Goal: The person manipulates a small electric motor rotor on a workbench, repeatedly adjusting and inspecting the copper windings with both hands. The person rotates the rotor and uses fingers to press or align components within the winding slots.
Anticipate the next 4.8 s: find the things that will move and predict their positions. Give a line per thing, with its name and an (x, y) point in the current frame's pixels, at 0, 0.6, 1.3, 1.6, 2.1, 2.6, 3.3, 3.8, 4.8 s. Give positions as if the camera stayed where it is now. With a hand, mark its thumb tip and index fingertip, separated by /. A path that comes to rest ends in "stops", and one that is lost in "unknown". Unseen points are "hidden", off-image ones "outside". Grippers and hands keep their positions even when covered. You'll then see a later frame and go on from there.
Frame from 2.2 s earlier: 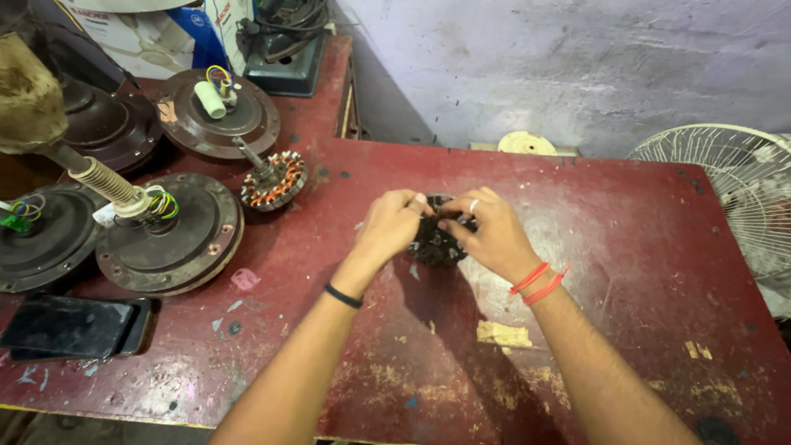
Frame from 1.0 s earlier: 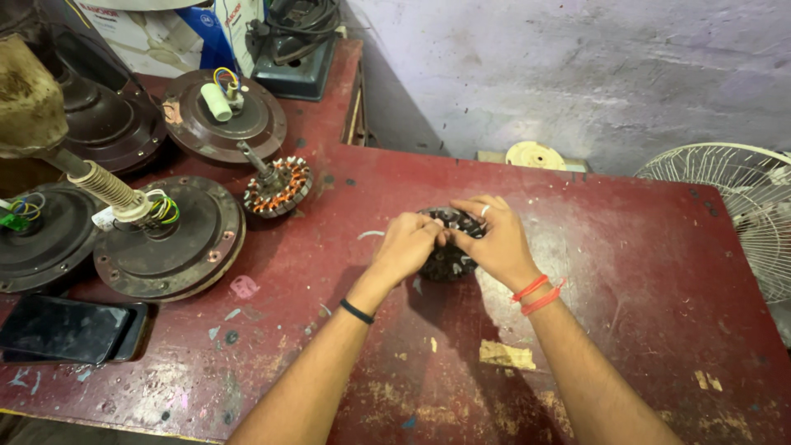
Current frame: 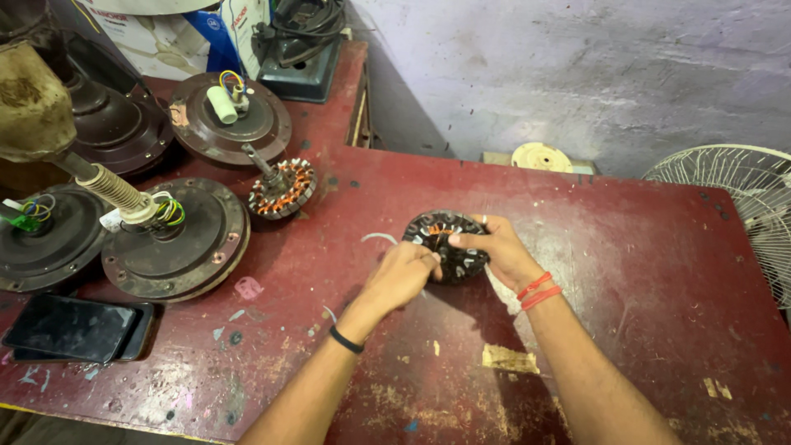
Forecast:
left hand: (434, 255)/(436, 278) (430, 278)/(427, 299) (428, 318)/(424, 334) (431, 332)/(423, 345) (430, 224)/(426, 247) (456, 233)/(450, 252) (433, 218)/(434, 244) (442, 225)/(442, 252) (435, 233)/(437, 261)
right hand: (455, 241)/(448, 228) (448, 239)/(447, 232) (451, 236)/(458, 218) (443, 255)/(439, 239) (449, 241)/(455, 231) (450, 241)/(444, 216) (450, 228)/(458, 207) (456, 230)/(459, 208) (448, 241)/(446, 226)

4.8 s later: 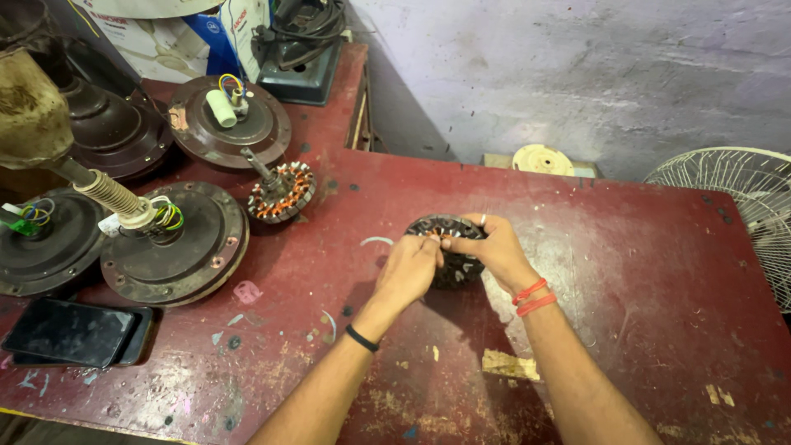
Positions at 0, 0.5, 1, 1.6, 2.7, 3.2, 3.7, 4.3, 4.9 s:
left hand: (433, 237)/(436, 265) (433, 248)/(438, 275) (433, 261)/(432, 289) (433, 278)/(423, 309) (441, 244)/(437, 252) (432, 290)/(428, 290) (439, 297)/(436, 307) (434, 224)/(434, 231) (441, 227)/(439, 236)
right hand: (447, 245)/(445, 230) (441, 246)/(441, 234) (447, 250)/(448, 232) (447, 241)/(446, 232) (450, 237)/(450, 232) (453, 243)/(462, 219) (446, 259)/(446, 245) (452, 242)/(473, 213) (454, 243)/(456, 215)

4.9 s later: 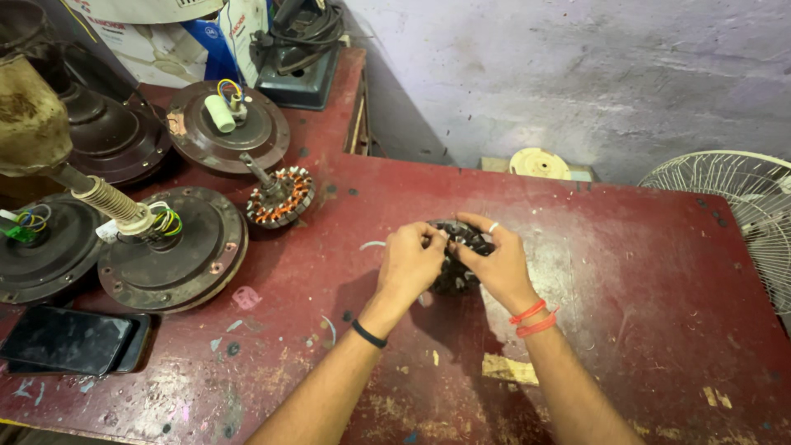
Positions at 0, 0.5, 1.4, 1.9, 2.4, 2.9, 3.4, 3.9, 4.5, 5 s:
left hand: (441, 231)/(439, 240) (437, 241)/(437, 251) (419, 285)/(426, 284) (419, 296)/(426, 294) (439, 257)/(425, 261) (434, 252)/(435, 253) (433, 283)/(433, 291) (447, 254)/(443, 260) (378, 219)/(382, 215) (428, 232)/(414, 245)
right hand: (454, 247)/(456, 219) (453, 253)/(447, 232) (447, 249)/(448, 239) (449, 245)/(448, 238) (448, 244)/(447, 238) (449, 243)/(449, 239) (454, 243)/(453, 233) stops

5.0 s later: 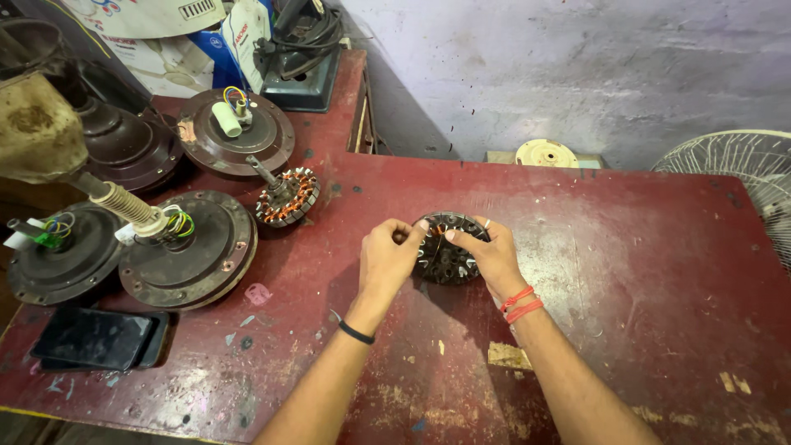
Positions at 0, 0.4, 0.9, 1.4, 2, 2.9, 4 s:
left hand: (423, 227)/(411, 239) (439, 249)/(437, 249) (436, 278)/(439, 274) (438, 309)/(442, 311) (432, 219)/(435, 227) (429, 217)/(434, 234) (432, 246)/(429, 260)
right hand: (450, 235)/(450, 227) (450, 235)/(450, 227) (452, 239)/(450, 225) (442, 255)/(445, 241) (451, 242)/(468, 227) (445, 233)/(452, 211) (449, 241)/(445, 232)

